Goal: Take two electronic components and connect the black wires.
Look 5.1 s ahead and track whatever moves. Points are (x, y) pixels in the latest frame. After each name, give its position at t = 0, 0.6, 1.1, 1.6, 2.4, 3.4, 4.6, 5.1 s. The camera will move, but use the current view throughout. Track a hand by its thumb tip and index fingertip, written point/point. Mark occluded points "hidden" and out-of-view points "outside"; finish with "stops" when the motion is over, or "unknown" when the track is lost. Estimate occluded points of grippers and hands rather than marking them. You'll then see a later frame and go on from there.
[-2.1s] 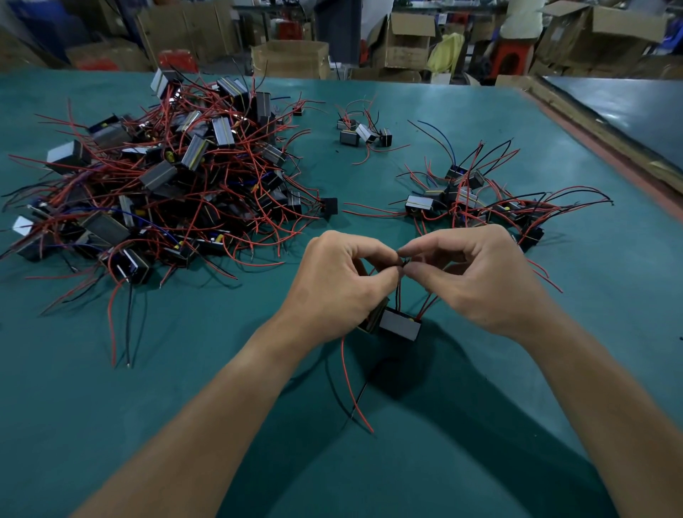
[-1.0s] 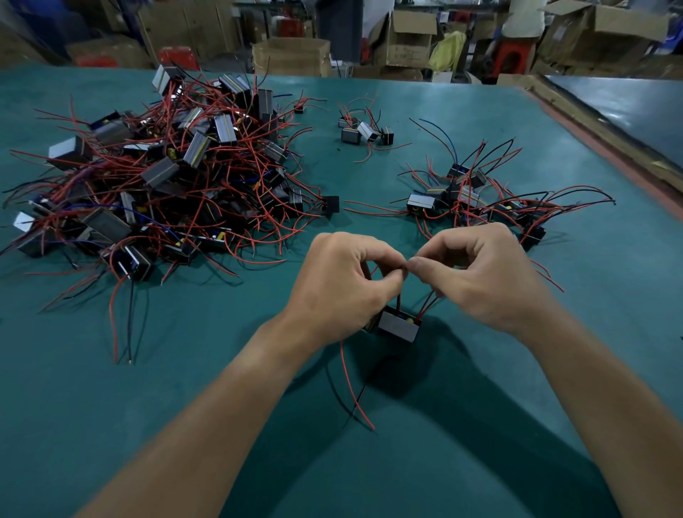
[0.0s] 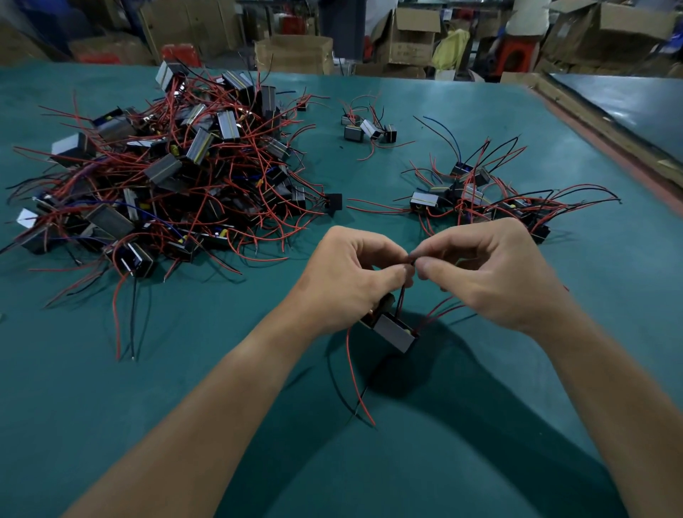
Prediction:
left hand: (406, 270)/(411, 277) (409, 272)/(410, 279) (403, 268)/(410, 273) (410, 275)/(415, 279) (401, 269)/(408, 278) (416, 261)/(413, 270) (405, 259)/(401, 261) (406, 272)/(406, 265)
right hand: (417, 264)/(408, 265) (415, 250)/(417, 257) (412, 264)/(407, 267) (419, 270)/(424, 282) (415, 258)/(417, 272) (431, 241)/(434, 269) (417, 259)/(417, 269) (416, 261)/(415, 264)

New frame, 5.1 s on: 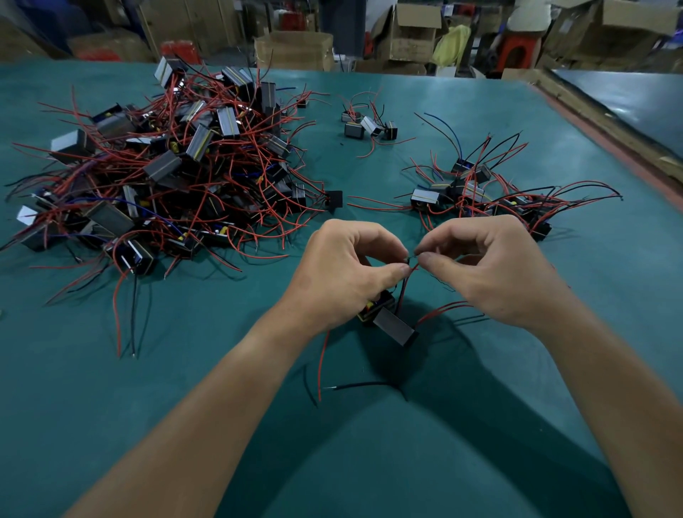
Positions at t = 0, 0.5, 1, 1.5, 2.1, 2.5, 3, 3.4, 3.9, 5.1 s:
grey electronic module with red and black wires: (375, 308) (379, 310) (389, 313) (381, 307) (386, 313) (366, 314) (360, 322) (359, 328) (362, 327) (364, 322)
left hand: (407, 269)/(407, 262) (415, 274)/(415, 277) (413, 269)/(418, 276) (406, 258)/(405, 268) (398, 282)/(415, 272) (399, 254)/(403, 258) (404, 255)/(403, 266) (396, 251)/(398, 262) (404, 255)/(403, 264) (393, 261)/(394, 270)
right hand: (417, 258)/(416, 261) (411, 273)/(418, 269) (416, 258)/(425, 277) (415, 268)/(418, 278) (413, 269)/(410, 271) (417, 264)/(413, 263) (413, 262)/(411, 262) (414, 265)/(414, 264) (410, 261)/(416, 266) (425, 244)/(426, 251)

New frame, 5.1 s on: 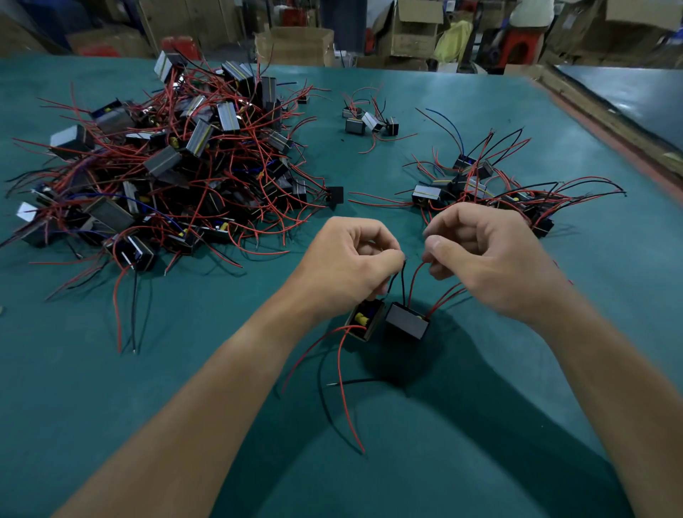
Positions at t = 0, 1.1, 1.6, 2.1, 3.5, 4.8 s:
left hand: (394, 257)/(395, 266) (414, 265)/(419, 264) (403, 249)/(413, 259) (407, 259)/(410, 266) (403, 257)/(404, 260) (420, 272)/(419, 279)
right hand: (426, 240)/(427, 247) (412, 250)/(416, 255) (415, 245)/(420, 254) (415, 244)/(419, 252) (418, 263)/(407, 244) (416, 257)/(425, 257)

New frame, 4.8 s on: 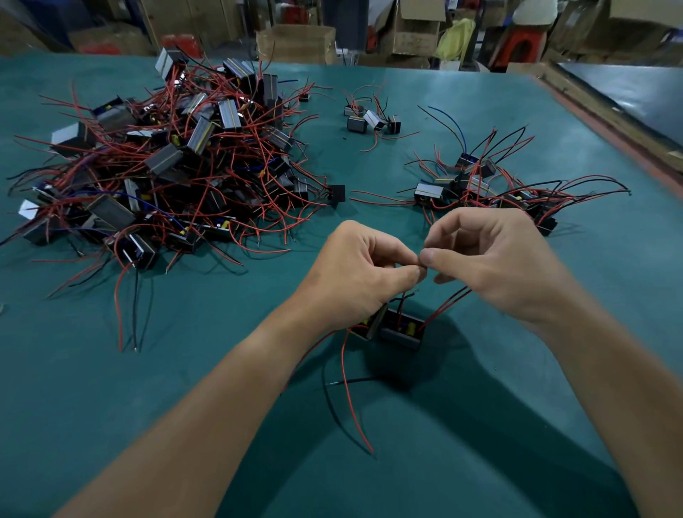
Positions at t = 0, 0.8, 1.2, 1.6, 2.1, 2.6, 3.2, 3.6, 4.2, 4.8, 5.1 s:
grey electronic module with red and black wires: (402, 329) (401, 329) (400, 326) (398, 328) (396, 330) (402, 330) (404, 328) (402, 327) (401, 326) (506, 226) (506, 226)
grey electronic module with red and black wires: (369, 323) (369, 332) (365, 318) (364, 317) (364, 330) (361, 319) (361, 316) (360, 313) (423, 270) (498, 218) (498, 218)
left hand: (423, 270)/(421, 278) (418, 269)/(422, 275) (412, 259)/(415, 267) (410, 263)/(416, 269) (418, 269)/(419, 278) (410, 260)/(413, 269) (412, 259)/(416, 268) (405, 259)/(408, 267) (412, 262)/(413, 270) (270, 186)/(243, 160) (255, 230)/(209, 197)
right hand: (419, 255)/(428, 256) (423, 271)/(434, 287) (427, 271)/(423, 265) (418, 275)/(415, 261) (419, 263)/(433, 278) (415, 257)/(416, 258) (417, 260)/(431, 277) (419, 260)/(418, 263) (418, 262)/(426, 275) (555, 168)/(585, 136) (495, 197)/(496, 167)

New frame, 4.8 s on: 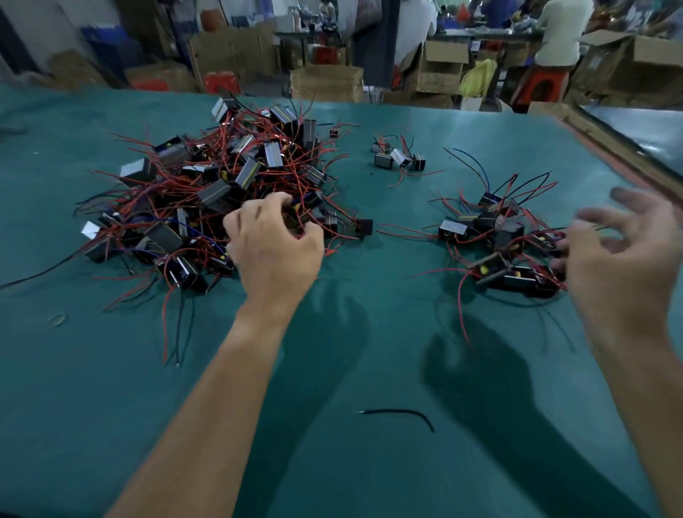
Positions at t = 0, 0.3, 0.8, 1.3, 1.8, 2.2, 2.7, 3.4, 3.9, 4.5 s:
grey electronic module with red and black wires: hidden hidden (251, 261) (315, 294) (387, 330) (385, 336) (374, 342) (364, 345) (357, 347) (356, 348)
grey electronic module with red and black wires: hidden hidden (332, 283) (419, 285) (441, 338) (440, 341) (469, 337) (450, 338) (487, 365) (482, 370)
left hand: (309, 221)/(286, 197) (290, 259)/(250, 227) (315, 255)/(324, 249) (397, 276)/(409, 261) (391, 288)/(397, 280) (402, 317)/(411, 300) (404, 313)/(396, 288) (365, 289)/(404, 282) (381, 301)/(401, 277) (388, 273)/(401, 251)
right hand: (580, 219)/(608, 191) (521, 244)/(522, 217) (451, 299)/(444, 267) (453, 282)/(447, 272) (455, 327)/(442, 333) (441, 355)/(434, 347) (471, 306)/(468, 302) (433, 297)/(437, 305) (468, 327)/(440, 301) (465, 292)/(443, 276)

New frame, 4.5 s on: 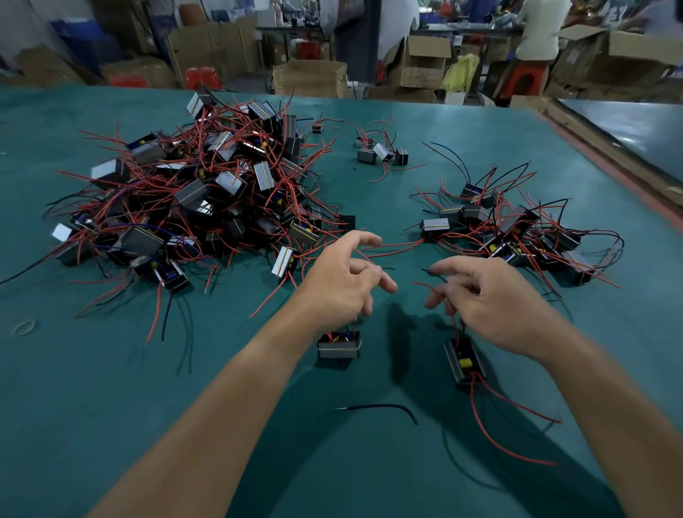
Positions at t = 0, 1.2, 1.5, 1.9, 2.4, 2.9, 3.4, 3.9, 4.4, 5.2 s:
grey electronic module with red and black wires: (339, 345) (341, 349) (344, 350) (344, 350) (345, 352) (345, 354) (351, 345) (350, 345) (352, 346) (355, 349)
grey electronic module with red and black wires: (464, 361) (460, 364) (459, 365) (454, 343) (449, 338) (442, 338) (438, 337) (436, 336) (428, 339) (429, 342)
left hand: (369, 268)/(382, 245) (386, 255)/(401, 264) (384, 261)/(410, 264) (380, 255)/(396, 250) (405, 266)/(416, 254) (412, 272)/(409, 265) (418, 274)/(425, 278) (420, 281)/(427, 281) (430, 291)/(432, 294) (419, 289)/(425, 297)
right hand: (447, 285)/(424, 270) (448, 265)/(431, 266) (451, 266)/(439, 261) (475, 243)/(475, 241) (453, 251)/(455, 251) (436, 273)/(436, 268) (435, 271)/(431, 264) (429, 272)/(429, 266) (431, 282)/(440, 296) (425, 289)/(427, 297)

